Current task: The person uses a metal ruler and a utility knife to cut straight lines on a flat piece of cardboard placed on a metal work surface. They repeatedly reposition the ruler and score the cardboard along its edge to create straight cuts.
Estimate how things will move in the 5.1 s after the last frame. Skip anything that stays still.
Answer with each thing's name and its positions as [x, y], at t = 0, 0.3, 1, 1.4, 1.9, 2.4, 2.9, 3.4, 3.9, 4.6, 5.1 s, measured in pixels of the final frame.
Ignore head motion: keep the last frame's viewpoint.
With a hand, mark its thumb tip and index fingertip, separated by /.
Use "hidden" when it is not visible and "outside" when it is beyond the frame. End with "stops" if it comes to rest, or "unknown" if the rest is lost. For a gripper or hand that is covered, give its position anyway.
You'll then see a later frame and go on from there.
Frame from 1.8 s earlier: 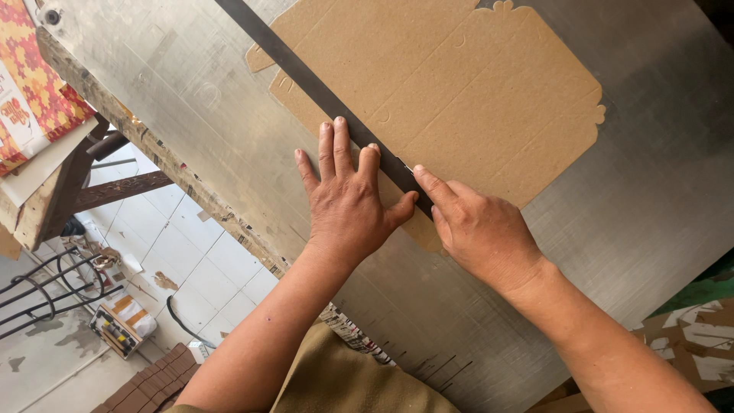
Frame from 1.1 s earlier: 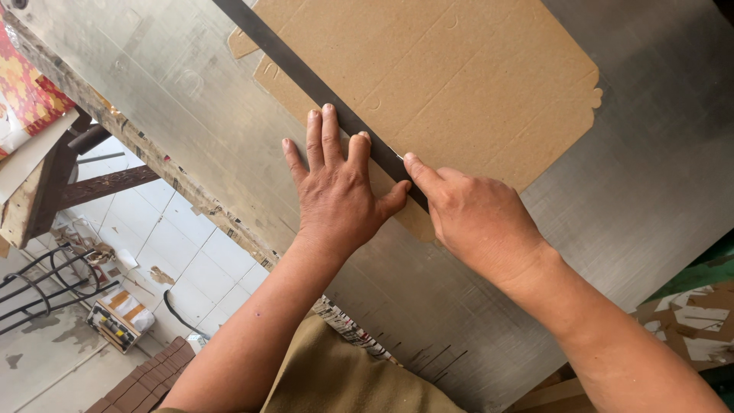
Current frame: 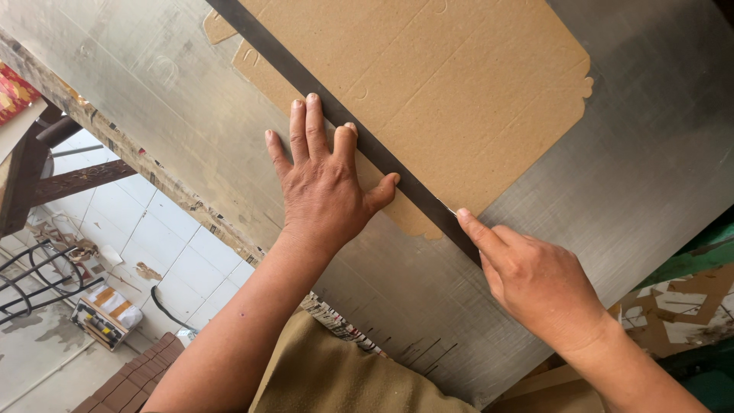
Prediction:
long dark metal ruler: [329, 106] [327, 104] [325, 102] [326, 104] [328, 105] [328, 106] [330, 109] [355, 131] stops
yellow and black utility knife: [460, 217] [453, 210] [397, 154] [396, 154] [425, 183] [453, 213] [477, 231] [505, 257] [503, 256] [500, 257] [497, 256]
right hand: [489, 250]/[461, 213] [480, 247]/[457, 204] [421, 191]/[400, 149] [420, 189]/[399, 151] [462, 221]/[431, 180] [489, 252]/[457, 209] [489, 259]/[479, 216] [490, 288]/[506, 260] stops

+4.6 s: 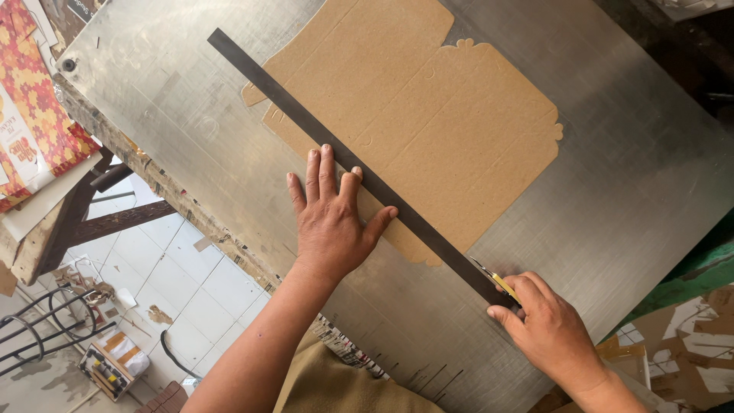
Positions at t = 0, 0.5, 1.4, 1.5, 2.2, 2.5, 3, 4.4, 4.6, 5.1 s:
yellow and black utility knife: [501, 283] [498, 282] [500, 283] [500, 283] [499, 282] [500, 281] [431, 203] [485, 268] stops
right hand: [493, 311]/[505, 288] [491, 311]/[503, 288] [491, 310]/[504, 287] [491, 312]/[504, 287] [492, 310]/[504, 288] [491, 310]/[505, 286] [449, 240]/[435, 190] [480, 300]/[493, 277] stops

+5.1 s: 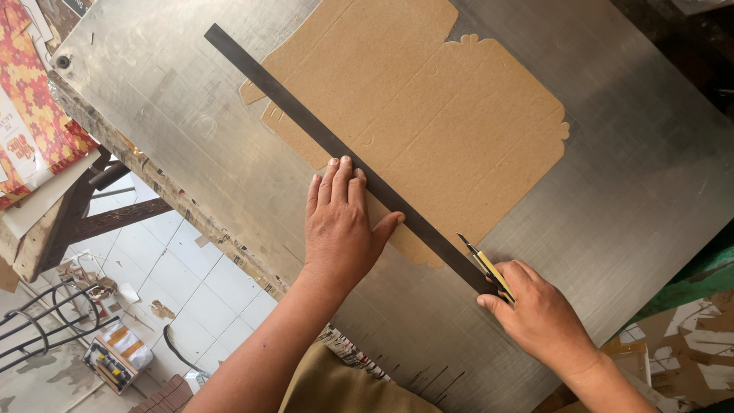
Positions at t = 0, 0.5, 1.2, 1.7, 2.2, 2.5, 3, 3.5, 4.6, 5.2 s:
yellow and black utility knife: [487, 267] [486, 268] [489, 267] [489, 268] [420, 197] [406, 194] [407, 193] [407, 193] [456, 242] [463, 246]
right hand: [483, 300]/[495, 281] [483, 300]/[494, 280] [482, 300]/[496, 279] [485, 301]/[497, 280] [441, 232]/[423, 185] [431, 227]/[406, 183] [432, 227]/[407, 181] [430, 228]/[406, 184] [490, 280]/[460, 238] [495, 285]/[469, 241]

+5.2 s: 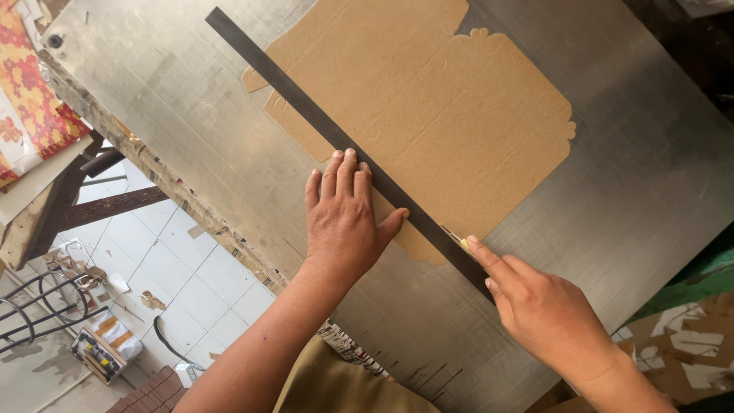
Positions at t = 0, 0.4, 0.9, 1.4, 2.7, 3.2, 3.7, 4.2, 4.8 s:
yellow and black utility knife: [466, 245] [408, 188] [409, 189] [406, 188] [457, 240] [453, 232] [407, 189] [406, 189] [441, 227]
right hand: [497, 285]/[472, 240] [433, 227]/[406, 179] [435, 228]/[407, 182] [434, 227]/[404, 180] [494, 281]/[462, 241] [484, 276]/[458, 229] [432, 225]/[405, 179] [434, 224]/[402, 177] [477, 270]/[444, 223]

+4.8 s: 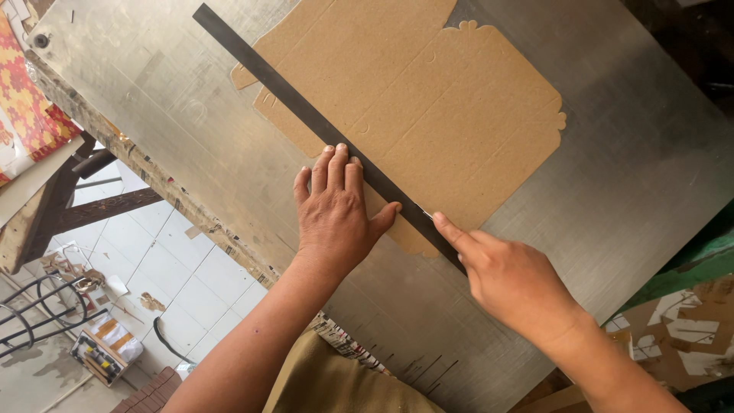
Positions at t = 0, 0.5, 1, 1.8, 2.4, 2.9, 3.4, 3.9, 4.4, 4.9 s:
long dark metal ruler: [350, 154] [350, 153] [357, 158] [348, 171] [339, 163] [334, 156] [335, 156] [320, 152] [310, 165] [313, 163]
yellow and black utility knife: [434, 218] [449, 233] [488, 251] [484, 259] [486, 257] [488, 256] [490, 256] [481, 194] [421, 186] [413, 174]
left hand: [396, 212]/[355, 164] [396, 205]/[354, 164] [397, 204]/[354, 163] [386, 213]/[346, 177] [363, 111]/[393, 109] [333, 83]/[377, 90] [332, 115]/[366, 112] [329, 127]/[364, 121] [321, 154]/[353, 141] [343, 126]/[373, 116]
right hand: [469, 260]/[437, 214] [486, 273]/[453, 232] [474, 287]/[495, 259] [479, 286]/[492, 263] [479, 283]/[494, 260] [481, 281]/[495, 261] [482, 282]/[496, 269] [478, 216]/[472, 202] [419, 208]/[417, 182] [425, 196]/[412, 162]

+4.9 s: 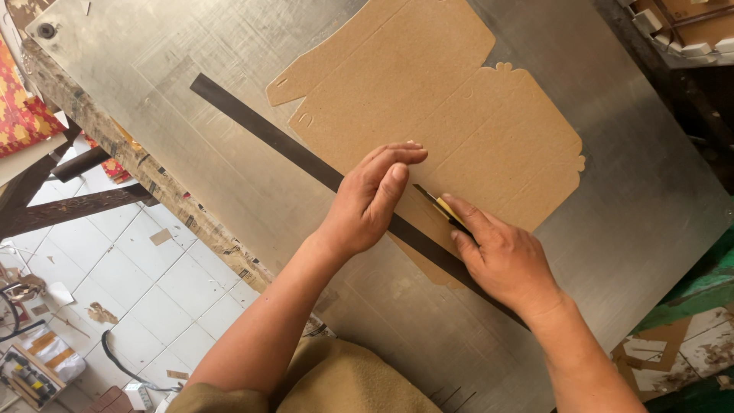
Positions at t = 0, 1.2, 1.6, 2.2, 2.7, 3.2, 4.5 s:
yellow and black utility knife: [446, 211] [438, 206] [439, 205] [440, 206] [436, 203] [437, 202] [410, 187]
left hand: [403, 166]/[424, 156] [390, 184]/[417, 159] [401, 178]/[421, 155] [390, 186]/[418, 158] [376, 222]/[394, 187] [374, 174]/[399, 147] [375, 173]/[400, 149]
right hand: [458, 234]/[445, 199] [443, 220]/[433, 193] [444, 219]/[435, 192] [441, 216]/[435, 196] [436, 207]/[430, 196] [435, 210]/[428, 194] [409, 193]/[410, 182]

